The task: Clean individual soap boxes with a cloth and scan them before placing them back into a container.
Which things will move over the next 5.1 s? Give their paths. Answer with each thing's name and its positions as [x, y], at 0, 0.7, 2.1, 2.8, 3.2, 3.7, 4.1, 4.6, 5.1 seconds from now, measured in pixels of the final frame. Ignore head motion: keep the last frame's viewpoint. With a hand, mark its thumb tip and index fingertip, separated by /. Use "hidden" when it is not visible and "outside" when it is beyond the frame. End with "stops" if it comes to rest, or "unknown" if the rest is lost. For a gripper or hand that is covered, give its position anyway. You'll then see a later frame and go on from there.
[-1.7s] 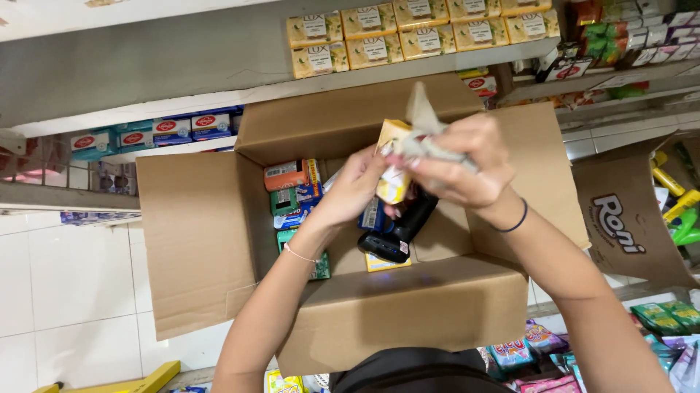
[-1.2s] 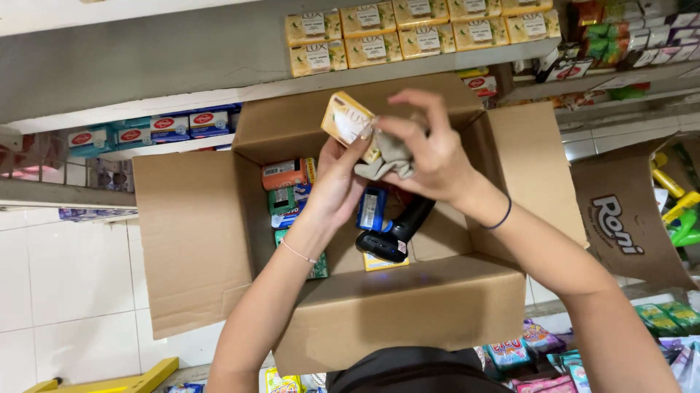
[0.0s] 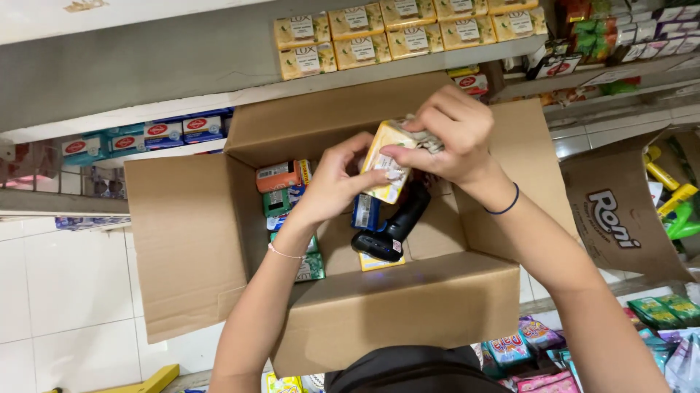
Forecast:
yellow Lux soap box: [387, 162] [307, 119] [359, 146] [376, 130] [383, 135] [382, 139] [372, 173] [351, 168] [352, 180]
grey-green cloth: [421, 136] [385, 256] stops
red striped cloth: [421, 180] [372, 171] [401, 142] [389, 184] [381, 200] [379, 199] [400, 171] [385, 186] [393, 187]
left hand: [388, 176]/[389, 155] [308, 116]/[305, 95] [365, 194]/[359, 97] [387, 207]/[363, 96] [391, 192]/[354, 90] [384, 203]/[341, 89] [380, 207]/[351, 92] [367, 187]/[370, 106] [364, 193]/[390, 130]
right hand: [385, 154]/[414, 128] [376, 176]/[371, 144] [389, 152]/[404, 105] [397, 219]/[381, 197] [392, 226]/[374, 206] [396, 225]/[376, 182] [398, 180]/[398, 131] [363, 180]/[371, 141] [377, 184]/[377, 154]

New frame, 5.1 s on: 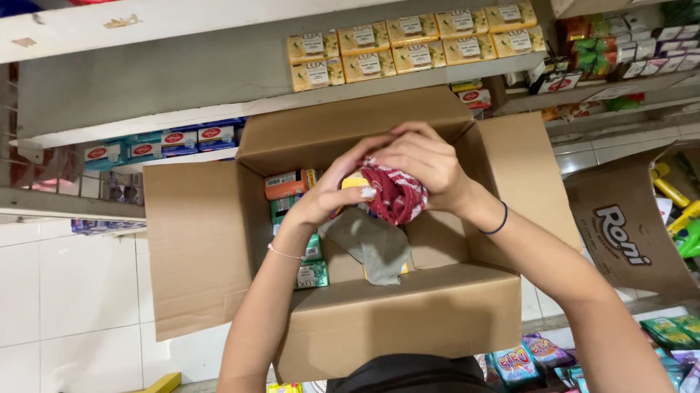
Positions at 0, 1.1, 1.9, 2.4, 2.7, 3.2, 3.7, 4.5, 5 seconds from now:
yellow Lux soap box: [354, 184] [358, 162] [371, 178] [375, 187] [380, 183] [388, 206] [410, 204] [410, 169] [384, 156]
red striped cloth: [394, 192] [387, 182] [399, 197] [404, 217] [412, 199] [417, 231] [427, 234] [452, 200] [426, 191]
left hand: [366, 197]/[392, 138] [367, 170]/[396, 171] [383, 178]/[374, 129] [389, 197]/[368, 123] [392, 198]/[355, 118] [399, 228]/[381, 120] [423, 223]/[430, 175] [418, 176]/[442, 164] [391, 156]/[400, 142]
right hand: [378, 189]/[378, 160] [368, 190]/[366, 138] [374, 182]/[385, 143] [383, 187]/[383, 158] [385, 190]/[388, 150] [389, 225]/[387, 186] [406, 212]/[425, 183] [434, 186]/[459, 163] [410, 174]/[444, 148]

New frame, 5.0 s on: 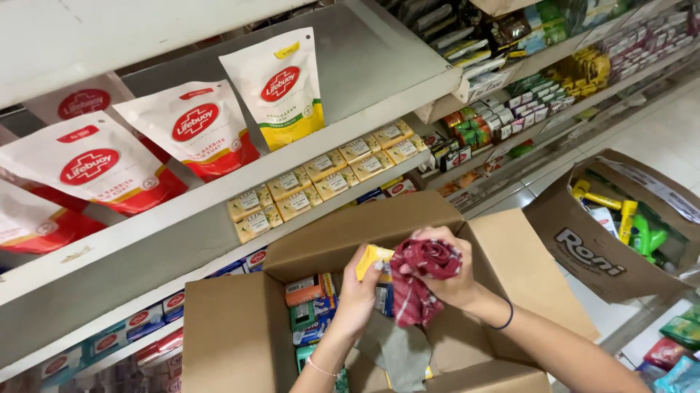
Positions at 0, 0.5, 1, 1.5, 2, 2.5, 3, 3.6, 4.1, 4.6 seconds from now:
yellow Lux soap box: [374, 261] [364, 263] [357, 277] [390, 310] [378, 292] [305, 257] [314, 255] [315, 253] [315, 261] [319, 266]
grey-green cloth: [398, 350] [398, 350] [398, 350] [398, 350] [398, 350] [398, 350] [398, 350] [398, 350] [370, 296] [343, 253]
red striped cloth: [421, 276] [415, 279] [409, 229] [379, 272] [375, 259] [371, 265] [389, 313] stops
black barcode scanner: hidden hidden [405, 294] [405, 294] [405, 294] [405, 294] hidden hidden hidden [385, 223]
left hand: [380, 259]/[382, 243] [341, 241]/[362, 246] [355, 266]/[353, 261] [378, 279]/[373, 263] [362, 268]/[366, 261] [314, 254]/[296, 249] [297, 255]/[303, 239] [293, 254]/[304, 237] [293, 256]/[303, 244] [298, 256]/[306, 257]
right hand: [400, 271]/[417, 239] [401, 280]/[401, 257] [404, 215]/[410, 194] [379, 290]/[361, 260] [370, 274]/[358, 248] [376, 269]/[356, 237] [423, 298]/[401, 296] [411, 301]/[394, 302] [424, 310]/[397, 292] [407, 256]/[389, 247]

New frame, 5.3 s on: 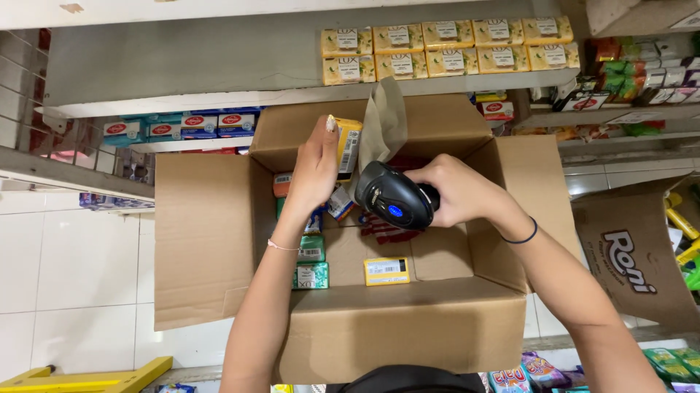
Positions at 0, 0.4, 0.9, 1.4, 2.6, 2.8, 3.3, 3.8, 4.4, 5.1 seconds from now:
yellow Lux soap box: [347, 148] [350, 147] [361, 152] [354, 149] [360, 157] [366, 163] [351, 125] [321, 104] [299, 87] [302, 80]
grey-green cloth: [382, 126] [382, 130] [392, 187] stops
black barcode scanner: [396, 198] [392, 206] [395, 197] [396, 197] [402, 246] stops
left hand: [330, 122]/[339, 130] [338, 125]/[343, 134] [343, 131]/[356, 128] [335, 126]/[356, 129] [368, 182]/[372, 123] [372, 192]/[382, 123] [350, 175]/[315, 108] [350, 159]/[317, 99] [352, 161]/[318, 99] [354, 148]/[344, 122]
right hand: [412, 219]/[398, 194] [408, 230]/[404, 206] [415, 221]/[411, 197] [415, 220]/[405, 194] [395, 179]/[395, 143] [401, 169]/[397, 144] [389, 140]/[389, 101] unknown

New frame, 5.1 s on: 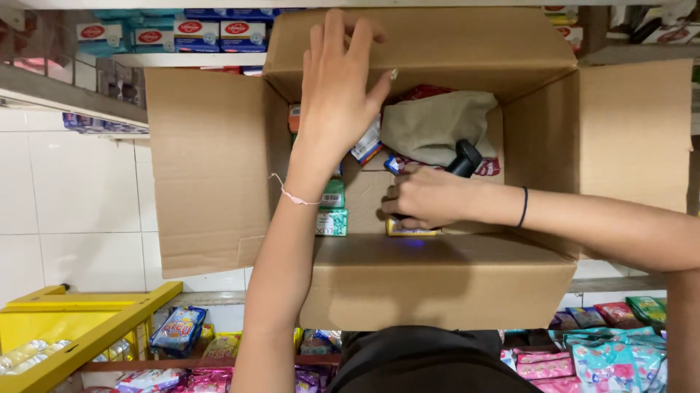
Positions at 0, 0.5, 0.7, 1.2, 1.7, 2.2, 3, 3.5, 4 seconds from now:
yellow Lux soap box: [411, 228] [397, 219] [396, 218] [393, 203] [404, 78] [411, 51] [463, 64] [457, 116] [454, 86]
grey-green cloth: [435, 127] [435, 127] [435, 127] [435, 127] [435, 127] [446, 120] [465, 103] [508, 57] [458, 128]
black barcode scanner: [460, 164] [472, 176] [473, 175] [474, 195] stops
left hand: [386, 76]/[377, 37] [398, 104]/[388, 76] [399, 107]/[391, 79] [406, 86]/[389, 50] [418, 68]/[425, 53] [428, 80]/outside [455, 163]/[448, 51] [451, 178]/[461, 72] [446, 175]/[452, 60]
right hand: [403, 228]/[394, 211] [417, 226]/[393, 197] [413, 225]/[399, 195] [395, 214]/[390, 186] [453, 74]/[441, 76] [422, 145]/[412, 127] [457, 141]/[443, 113] [490, 77]/[490, 35] [433, 147]/[422, 135]

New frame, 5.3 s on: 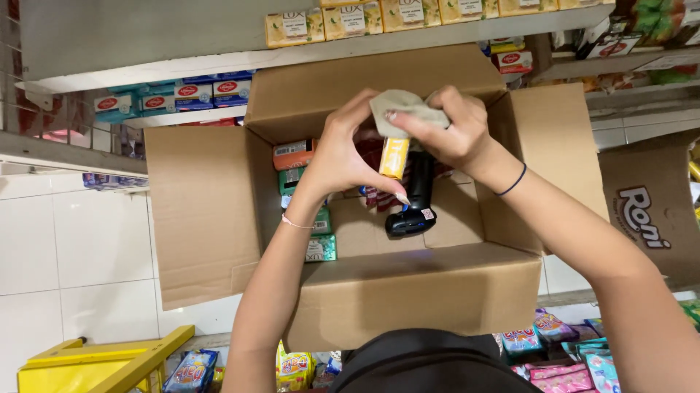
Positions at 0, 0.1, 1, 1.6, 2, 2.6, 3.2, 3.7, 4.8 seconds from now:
yellow Lux soap box: [395, 154] [395, 148] [386, 120] [390, 125] [387, 126] [379, 119] [379, 116] [372, 100] [417, 125]
grey-green cloth: [404, 112] [411, 100] [428, 98] [435, 96] [420, 114] [405, 89] [383, 117] [380, 141] [433, 120]
left hand: [408, 193]/[399, 109] [406, 192]/[401, 107] [395, 177]/[384, 84] [397, 179]/[386, 85] [379, 187]/[382, 85] [369, 168]/[373, 80] [335, 111]/[371, 82] [331, 95]/[363, 71] [398, 102]/[428, 110]
right hand: [408, 120]/[393, 118] [420, 106]/[401, 98] [444, 123]/[436, 91] [448, 112]/[438, 84] [417, 132]/[405, 120] [417, 114]/[401, 94] [391, 137]/[373, 117] [403, 149]/[385, 131] [428, 146]/[435, 113]

